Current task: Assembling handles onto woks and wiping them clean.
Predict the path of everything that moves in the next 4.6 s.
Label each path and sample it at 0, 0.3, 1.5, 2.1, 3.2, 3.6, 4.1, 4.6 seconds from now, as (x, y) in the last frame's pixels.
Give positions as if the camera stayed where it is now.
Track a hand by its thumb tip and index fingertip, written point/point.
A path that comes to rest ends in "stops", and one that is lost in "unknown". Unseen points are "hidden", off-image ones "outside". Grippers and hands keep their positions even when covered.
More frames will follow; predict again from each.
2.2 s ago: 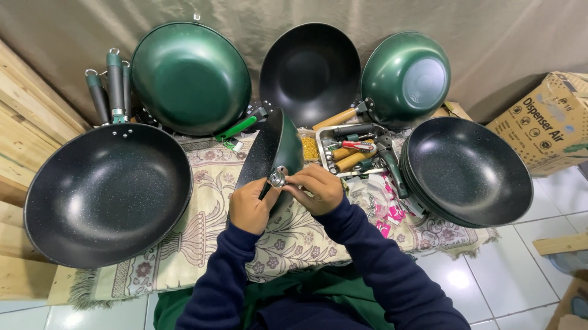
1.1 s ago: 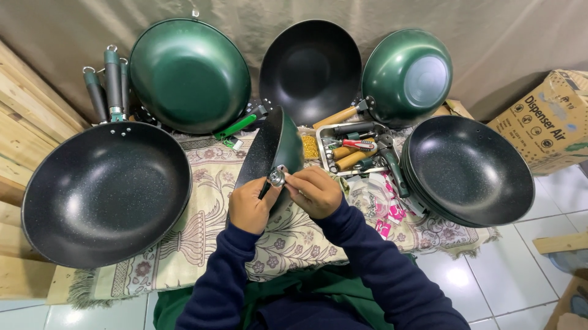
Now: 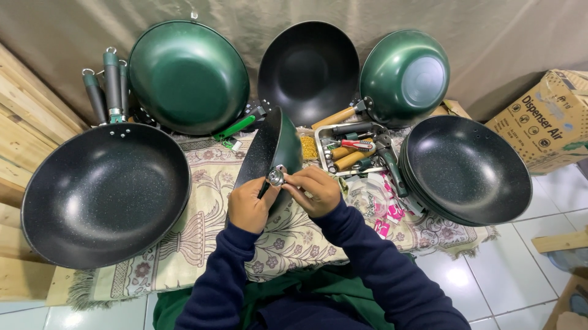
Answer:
left hand: (278, 179)/(274, 198) (278, 178)/(274, 196) (276, 179)/(267, 204) (277, 179)/(267, 203) (275, 178)/(267, 202) (275, 179)/(266, 203) (273, 179)/(275, 189) (275, 179)/(279, 183)

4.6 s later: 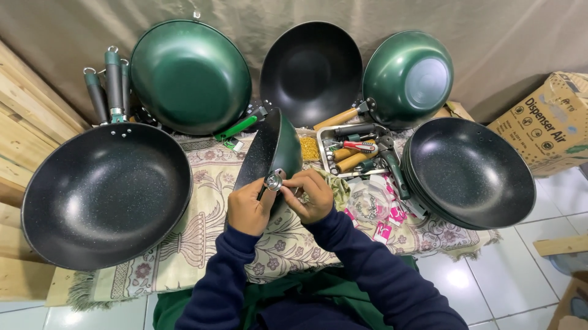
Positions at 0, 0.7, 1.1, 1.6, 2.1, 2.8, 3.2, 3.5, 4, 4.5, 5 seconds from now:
green wok with dark handle: (271, 161) (273, 161) (274, 160) (278, 162) (278, 160) (278, 160) (278, 161) (278, 161) (277, 163) (280, 169) (272, 186)
small metal screw: hidden hidden hidden hidden hidden hidden hidden hidden hidden (338, 150) (312, 165)
left hand: (277, 180)/(281, 184) (277, 178)/(280, 184) (277, 179)/(280, 183) (273, 178)/(275, 181) (272, 174)/(273, 178) (271, 173)/(272, 179) (273, 175)/(272, 180) (273, 175)/(272, 183) (271, 176)/(271, 186) (277, 183)/(275, 190) (281, 195)/(277, 200)
right hand: (281, 185)/(283, 181) (283, 183)/(283, 179) (281, 184)/(284, 180) (315, 175)/(315, 170) (372, 189)/(370, 186) (370, 191)/(367, 188) (371, 193)/(372, 194) (367, 199)/(365, 196) (362, 204)/(364, 203) (351, 156)/(347, 151) (276, 170)/(272, 169)

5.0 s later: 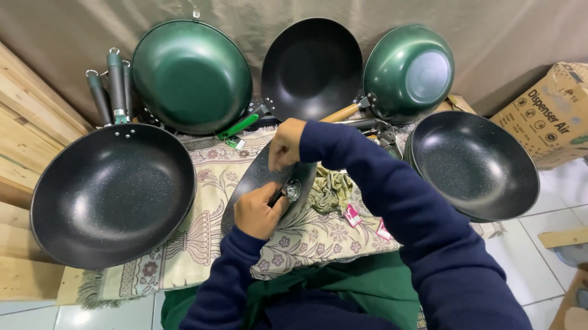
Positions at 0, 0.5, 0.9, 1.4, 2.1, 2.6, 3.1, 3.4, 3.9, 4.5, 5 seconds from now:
green wok with dark handle: (274, 185) (272, 186) (272, 186) (272, 186) (272, 186) (269, 181) (275, 175) (274, 162) (269, 157) (268, 158) (268, 163)
small metal screw: (314, 164) (285, 180) (286, 182) (285, 183) (285, 184) hidden hidden hidden hidden hidden hidden
left hand: (283, 194)/(280, 200) (284, 195)/(284, 197) (287, 194)/(284, 199) (287, 194)/(282, 199) (288, 196)/(282, 201) (283, 188)/(283, 195) (279, 186)/(285, 177) (277, 180)/(280, 168) (267, 178)/(271, 166) (269, 180)/(271, 166) (274, 183)/(278, 170)
right hand: (278, 170)/(274, 169) (287, 177)/(284, 181) (291, 178)/(285, 181) (287, 180)/(285, 183) (288, 181)/(285, 185) (279, 172)/(268, 175) (289, 136)/(283, 129) (343, 150)/(341, 144) (366, 200)/(361, 198) (365, 203)/(368, 201) (300, 175)/(304, 171)

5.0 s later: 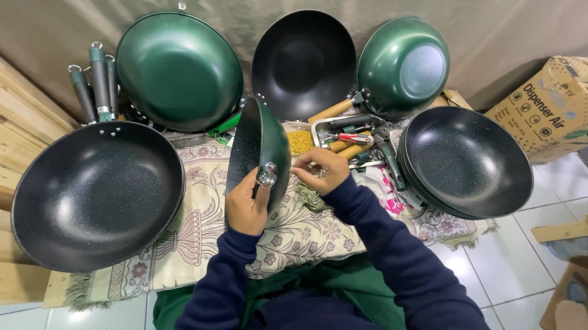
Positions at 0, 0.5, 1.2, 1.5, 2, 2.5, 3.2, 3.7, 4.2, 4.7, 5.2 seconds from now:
small metal nut: (292, 168) (271, 169) (271, 169) (272, 169) (273, 171) (273, 171) (274, 171) (275, 170) (271, 169) (275, 174) (269, 169)
right hand: (292, 171)/(296, 166) (271, 168)/(274, 167) (276, 166)/(272, 167) (275, 170)/(275, 165) (274, 172)/(277, 166) (276, 169)/(277, 168) (274, 171)/(280, 167) (278, 170)/(279, 167) (278, 176)/(275, 167) (278, 176)/(278, 173) (275, 167)/(271, 166)

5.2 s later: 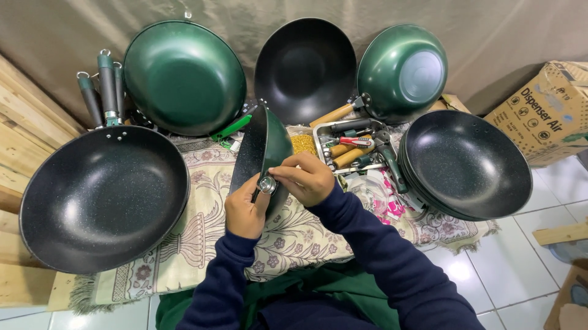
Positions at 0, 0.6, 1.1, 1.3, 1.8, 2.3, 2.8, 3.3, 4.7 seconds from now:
green wok with dark handle: (262, 164) (262, 164) (262, 164) (263, 165) (263, 164) (263, 164) (265, 163) (272, 169) (275, 166)
left hand: (267, 185)/(272, 173) (267, 186)/(272, 174) (267, 183)/(271, 171) (266, 184)/(271, 172) (268, 184)/(271, 174) (269, 184)/(272, 174) (269, 183)/(271, 174) (277, 181)/(274, 184) (265, 173)/(262, 186)
right hand: (276, 170)/(272, 169) (274, 172)/(272, 172) (274, 171)/(274, 168) (278, 171)/(273, 171) (274, 174)/(275, 169) (276, 171)/(274, 169) (278, 170)/(275, 167) (276, 172)/(273, 167) (367, 195)/(365, 193)

